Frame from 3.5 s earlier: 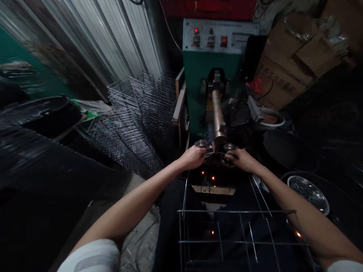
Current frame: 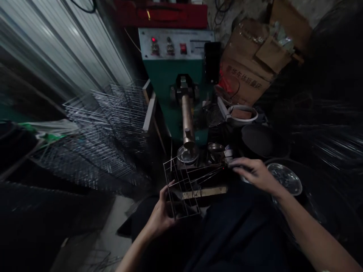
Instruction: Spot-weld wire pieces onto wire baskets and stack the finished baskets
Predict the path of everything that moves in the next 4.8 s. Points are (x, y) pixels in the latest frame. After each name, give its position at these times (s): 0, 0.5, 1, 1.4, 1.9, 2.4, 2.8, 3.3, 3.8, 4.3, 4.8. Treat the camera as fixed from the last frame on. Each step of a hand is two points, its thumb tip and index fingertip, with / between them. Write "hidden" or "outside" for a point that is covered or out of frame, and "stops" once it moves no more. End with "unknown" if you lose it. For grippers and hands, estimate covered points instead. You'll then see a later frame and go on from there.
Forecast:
wire basket with arched handle: (187, 187) (177, 185) (171, 181) (169, 178) (170, 173) (173, 191) (157, 181) (153, 172) (151, 163) (150, 157) (147, 154)
small wire hook: (228, 164) (201, 165) (193, 161) (195, 160) hidden hidden hidden hidden hidden hidden hidden
small wire hook: hidden hidden hidden hidden hidden hidden (259, 179) (195, 169) (193, 163) (193, 160) (197, 156)
left hand: (181, 215)/(173, 185) (172, 217)/(167, 185) (168, 208)/(161, 181) (168, 203)/(160, 179) (165, 195)/(157, 170) (170, 224)/(159, 189) (157, 219)/(139, 179) (140, 215)/(123, 169) (141, 199)/(122, 160) (140, 193)/(121, 154) (140, 184)/(121, 148)
right hand: (236, 169)/(231, 165) (208, 171)/(199, 169) (197, 165)/(191, 164) (198, 161)/(195, 162) (246, 152)/(246, 151) (277, 181)/(280, 182) (258, 179)/(259, 177) (204, 175)/(191, 172) (200, 167)/(190, 166) (200, 165)/(190, 163) (205, 161)/(196, 161)

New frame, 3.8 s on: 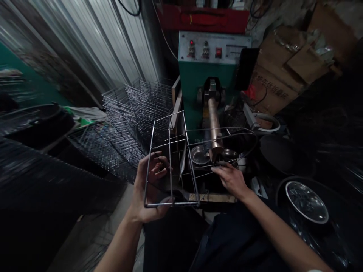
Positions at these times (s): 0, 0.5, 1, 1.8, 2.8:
wire basket with arched handle: (179, 161) (178, 154) (175, 151) (180, 151) hidden
small wire hook: (214, 166) (213, 164) (218, 160) (223, 167) hidden
left hand: (176, 197)/(161, 155) (175, 190)/(161, 148) (174, 180)/(161, 143) (176, 184)/(167, 141) (89, 268)/(50, 270)
right hand: (220, 172)/(210, 169) (219, 169)/(210, 166) (225, 166)/(216, 165) (225, 173)/(221, 170) (193, 222)/(192, 220)

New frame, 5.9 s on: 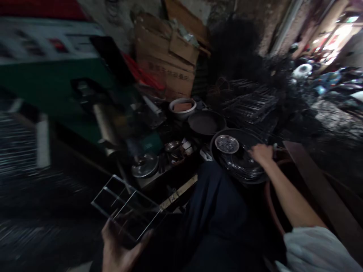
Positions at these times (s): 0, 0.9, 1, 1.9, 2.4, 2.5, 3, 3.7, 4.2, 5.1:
wire basket with arched handle: (128, 209) (118, 202) (122, 198) (129, 184) (128, 181) (129, 180) (128, 178) (125, 177) (123, 180) (136, 195)
curved wire piece: hidden (151, 176) (150, 173) (148, 165) (149, 162) (148, 162) (147, 159) (155, 158) (157, 158) hidden
left hand: (148, 231)/(117, 213) (133, 231)/(96, 209) (135, 227)/(103, 205) (137, 208)/(110, 189) (138, 203)/(112, 184) (138, 202)/(113, 183) (136, 198)/(113, 179) (140, 192)/(118, 177) (138, 193)/(115, 180) (142, 222)/(118, 198)
right hand: (249, 152)/(253, 153) (159, 156)/(175, 155) (157, 156)/(172, 155) (149, 156)/(164, 155) (150, 153)/(163, 151) (149, 153)/(162, 151) (149, 151)/(163, 150) (240, 169)/(239, 166) (249, 163)/(247, 161) (165, 148)/(177, 150)

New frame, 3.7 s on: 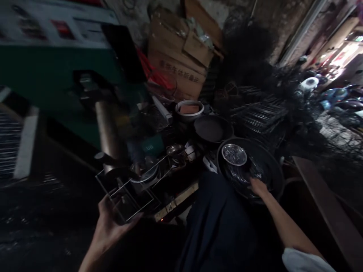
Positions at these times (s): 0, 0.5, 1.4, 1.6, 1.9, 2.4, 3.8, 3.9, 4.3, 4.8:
wire basket with arched handle: (126, 190) (124, 194) (137, 215) (137, 214) (138, 211) (141, 203) outside (131, 264) (140, 233) (139, 210)
left hand: (142, 211)/(118, 190) (140, 213)/(114, 193) (141, 252)/(116, 219) (143, 251)/(117, 218) (142, 245)/(117, 214) (146, 236)/(116, 210) outside/(63, 248) outside/(66, 256) outside/(121, 243) (149, 244)/(127, 219)
right hand: (250, 185)/(248, 180) (261, 180)/(258, 177) (175, 160)/(187, 162) (175, 162)/(185, 164) (176, 159)/(187, 161) (174, 157)/(185, 158) (184, 180)/(183, 176) (188, 187)/(183, 182) (178, 185)/(182, 182) (158, 171)/(170, 170)

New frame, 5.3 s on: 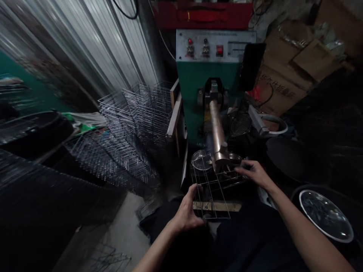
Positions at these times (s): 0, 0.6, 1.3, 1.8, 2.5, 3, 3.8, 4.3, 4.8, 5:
wire basket with arched handle: (210, 189) (213, 190) (208, 188) (208, 180) (208, 174) (217, 230) outside outside outside outside
left hand: (206, 216)/(199, 185) (206, 218)/(200, 188) (206, 219)/(198, 186) (206, 206)/(198, 178) (206, 198)/(198, 173) (202, 253)/(189, 218) (211, 202)/(213, 201) (213, 184)/(209, 190) (211, 178)/(207, 184) (211, 177)/(207, 183)
right hand: (235, 168)/(241, 173) (246, 175)/(247, 174) (239, 173)/(245, 177) (235, 166)/(241, 171) (235, 162)/(241, 167) (270, 190)/(268, 178) (245, 203)/(236, 198) (239, 187)/(237, 189) (234, 180)/(230, 180) (235, 179)/(231, 177)

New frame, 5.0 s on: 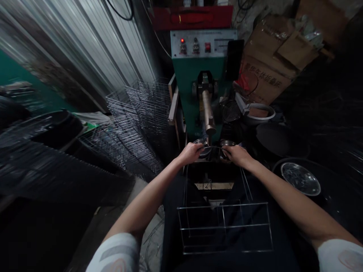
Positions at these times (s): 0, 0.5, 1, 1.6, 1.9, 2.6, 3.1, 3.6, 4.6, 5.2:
wire basket with arched handle: (225, 219) (225, 218) (227, 217) (231, 219) (231, 219) (225, 218) (211, 189) (201, 170) (190, 166) (189, 166)
left hand: (204, 149)/(201, 154) (203, 148)/(200, 153) (202, 148)/(201, 153) (202, 148)/(202, 152) (203, 148)/(203, 151) (183, 198)/(189, 184) unknown

